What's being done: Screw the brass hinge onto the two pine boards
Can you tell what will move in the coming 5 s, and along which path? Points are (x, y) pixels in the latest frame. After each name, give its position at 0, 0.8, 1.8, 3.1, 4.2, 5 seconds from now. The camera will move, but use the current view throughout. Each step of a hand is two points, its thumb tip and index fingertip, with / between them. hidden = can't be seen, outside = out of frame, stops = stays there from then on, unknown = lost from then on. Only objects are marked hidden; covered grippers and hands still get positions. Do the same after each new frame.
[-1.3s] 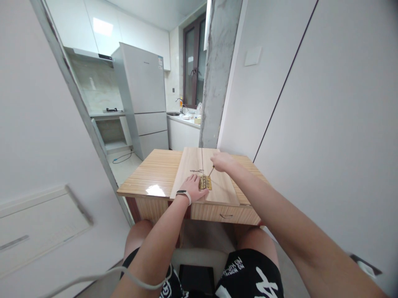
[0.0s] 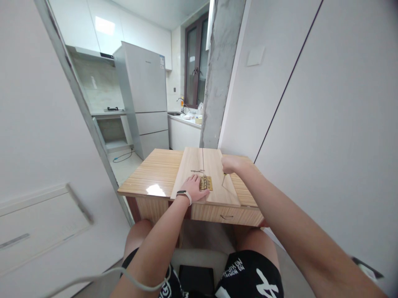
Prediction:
yellow-handled screwdriver: (226, 174) (226, 175) (226, 174) (225, 174) (225, 175) (207, 166)
small dark screw: hidden hidden (189, 170) (203, 176) stops
left hand: (209, 191)/(202, 178) (189, 173)/(190, 169) (188, 170)/(190, 171) (201, 177)/(202, 179) stops
right hand: (227, 173)/(225, 170) (230, 175)/(227, 173) (229, 174)/(227, 172) (227, 175)/(225, 171) (228, 175)/(226, 173) (209, 168)/(208, 165)

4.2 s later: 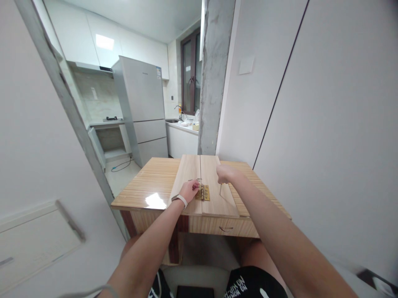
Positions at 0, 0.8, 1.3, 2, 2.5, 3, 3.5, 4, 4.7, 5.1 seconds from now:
yellow-handled screwdriver: (221, 184) (203, 176) (200, 176) (199, 173) stops
left hand: (197, 189)/(200, 187) (198, 189)/(199, 187) (198, 189)/(199, 188) (198, 187)/(199, 189) (198, 187)/(198, 189) (198, 187)/(198, 189) (198, 187)/(199, 189) (201, 179)/(196, 168) (197, 169)/(199, 162) (197, 169)/(199, 162)
right hand: (224, 184)/(223, 182) (204, 178)/(203, 175) (203, 176)/(200, 175) (194, 170)/(197, 167) (199, 167)/(197, 166) (196, 166)/(196, 164) (194, 164)/(199, 165) (195, 164)/(200, 166) (197, 190)/(198, 184) (198, 194)/(197, 193)

